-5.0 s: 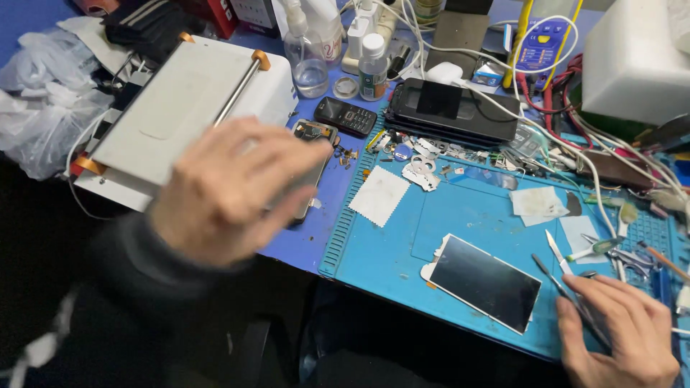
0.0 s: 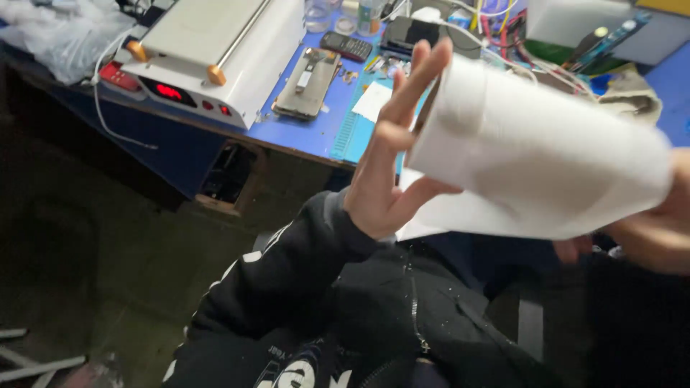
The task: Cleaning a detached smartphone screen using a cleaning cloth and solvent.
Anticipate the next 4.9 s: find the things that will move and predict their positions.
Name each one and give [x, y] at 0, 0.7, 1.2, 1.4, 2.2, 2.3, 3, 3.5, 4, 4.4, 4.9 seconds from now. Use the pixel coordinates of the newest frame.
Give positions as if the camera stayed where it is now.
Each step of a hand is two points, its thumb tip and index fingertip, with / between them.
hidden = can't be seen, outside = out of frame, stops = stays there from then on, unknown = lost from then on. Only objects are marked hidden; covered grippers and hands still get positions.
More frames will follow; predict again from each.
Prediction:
white paper roll: [539, 145] [529, 80] [509, 158] [492, 168] [476, 196] [487, 181] [570, 62] [591, 54] [536, 79] [528, 82] [563, 21]
left hand: [465, 177]/[437, 137] [449, 184]/[455, 103] [449, 61]/[468, 29] [458, 70]/[488, 39] [486, 13]/[513, 10] [503, 78]/[532, 20] [436, 326]/[488, 247] [411, 224]/[429, 189] [375, 116]/outside [427, 153]/outside [431, 53]/outside
right hand: [650, 234]/[631, 208] [610, 191]/[587, 169] [548, 171]/[528, 156] [534, 173]/[524, 163] [508, 200]/[491, 180] [527, 187]/[514, 167] [574, 173]/[566, 126] [567, 179]/[567, 116] [561, 231]/[533, 146] [564, 221]/[519, 101] [566, 146]/[542, 41]

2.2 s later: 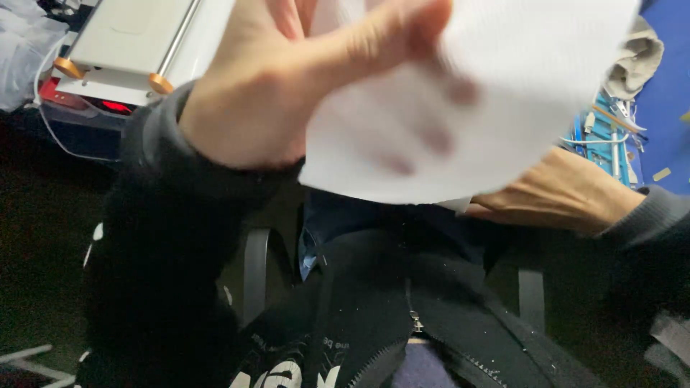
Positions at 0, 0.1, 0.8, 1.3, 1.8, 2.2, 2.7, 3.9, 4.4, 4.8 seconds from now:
white paper roll: [455, 205] [464, 187] [539, 43] [563, 30] [503, 70] [486, 84] [523, 2] [513, 1] [493, 36] [476, 62]
left hand: [409, 22]/[450, 7] [429, 114]/[468, 22] [412, 382]/[466, 275] [396, 233]/[410, 194] [307, 154]/outside [377, 186]/outside [371, 64]/outside [426, 134]/[434, 104] [370, 198]/outside [403, 125]/[437, 11]
right hand: [497, 194]/[476, 174] [515, 177]/[498, 157] [563, 155]/[549, 107] [553, 171]/[544, 103] [550, 236]/[509, 144] [550, 230]/[487, 96] [543, 145]/[505, 24] [638, 100]/outside [637, 112]/[493, 41] [632, 120]/[474, 83]

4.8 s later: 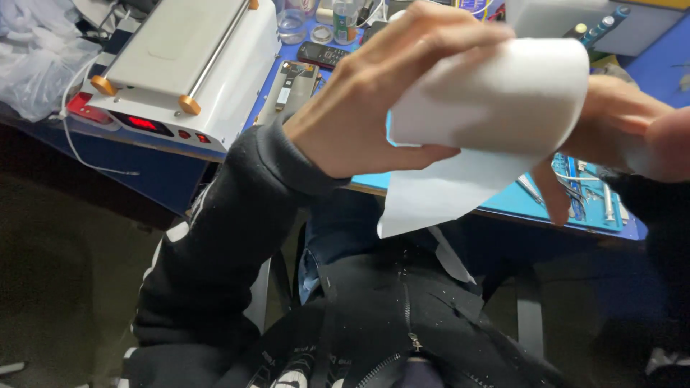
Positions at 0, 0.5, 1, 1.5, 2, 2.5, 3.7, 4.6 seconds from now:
white paper roll: [496, 97] [509, 46] [504, 49] [490, 30] [475, 46] [494, 38] [491, 46] [483, 60]
left hand: [425, 148]/[471, 53] [471, 88]/outside [414, 66]/outside [423, 77]/outside [417, 38]/outside [440, 78]/[422, 16] [440, 144]/outside [484, 76]/[449, 1]
right hand: [634, 152]/[489, 116] [609, 24]/[524, 64] [680, 18]/[520, 86] outside/[491, 74] [497, 87]/[483, 50] [550, 51]/[522, 23] [634, 50]/[504, 95] [516, 103]/[503, 67]

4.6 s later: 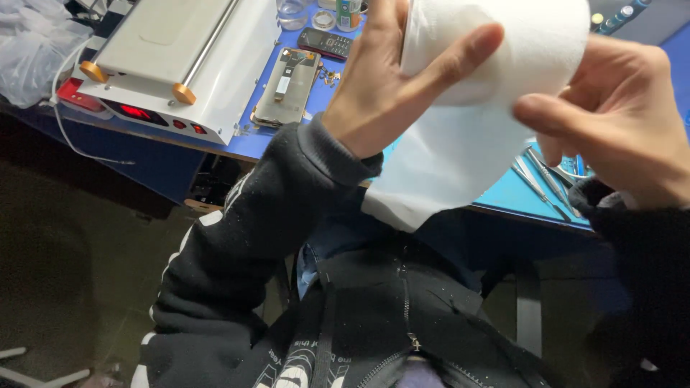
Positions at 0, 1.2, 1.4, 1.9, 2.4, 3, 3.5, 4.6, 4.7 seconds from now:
white paper roll: [496, 48] [544, 21] [538, 24] [520, 63] [484, 59] [487, 52] [480, 59] [476, 66] [472, 66]
left hand: [499, 65]/outside [470, 132]/[487, 123] [456, 143]/[467, 123] [416, 160]/outside [470, 96]/[449, 8] [415, 96]/outside [462, 113]/[424, 12] [455, 141]/outside [454, 136]/outside
right hand: [528, 95]/[516, 57] [688, 66]/outside [679, 44]/[535, 37] [644, 55]/[547, 89] [513, 88]/[497, 64] [565, 71]/[481, 55] [551, 112]/[493, 79] [613, 86]/[498, 67] [602, 96]/[491, 71]

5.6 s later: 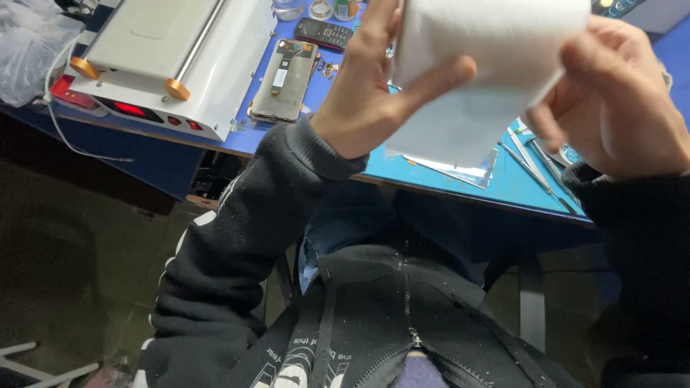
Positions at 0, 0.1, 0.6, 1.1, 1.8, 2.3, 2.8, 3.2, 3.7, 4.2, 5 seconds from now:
white paper roll: [491, 41] [497, 55] [500, 36] [504, 31] hidden hidden hidden hidden hidden hidden hidden
torn piece of white tissue: hidden hidden hidden [420, 150] [259, 155] [278, 135] [282, 97] [424, 118] [453, 194] [437, 216] [462, 193]
left hand: [461, 81]/outside [451, 99]/outside [471, 130]/[480, 69] [473, 113]/[487, 115] [275, 144]/[275, 145] [285, 122]/[290, 143] [294, 74]/[305, 95] [414, 53]/[413, 40] [445, 217]/[455, 182] [423, 188]/[434, 162] [440, 201]/[450, 185]
right hand: [557, 57]/[501, 41] [580, 50]/[498, 38] [536, 58]/[502, 63] [509, 71]/[503, 64] outside unknown

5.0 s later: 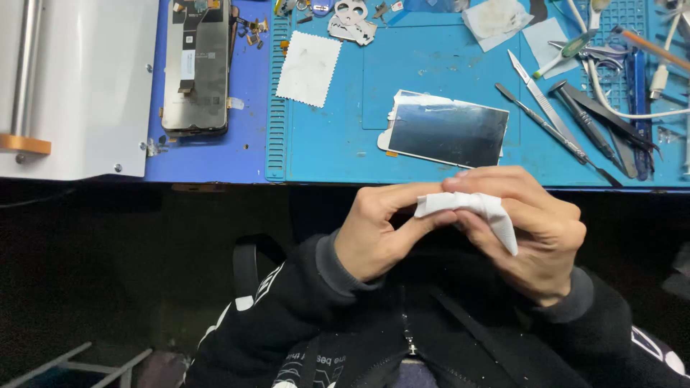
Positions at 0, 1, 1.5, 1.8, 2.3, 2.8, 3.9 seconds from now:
torn piece of white tissue: [472, 212] [510, 135] [486, 132] [472, 110] [436, 103] [436, 127] [445, 116]
left hand: [443, 225]/[455, 197] [434, 169]/[434, 71] [429, 159]/[424, 53] [416, 179]/[407, 71] [419, 189]/[396, 79] [417, 192]/[397, 79] [417, 184]/[401, 84]
right hand: [462, 211]/[460, 193] [494, 125]/[500, 108] [508, 153]/[477, 117] [469, 147]/[440, 117] [448, 141]/[413, 101] [456, 157]/[415, 112] [486, 155]/[436, 106]

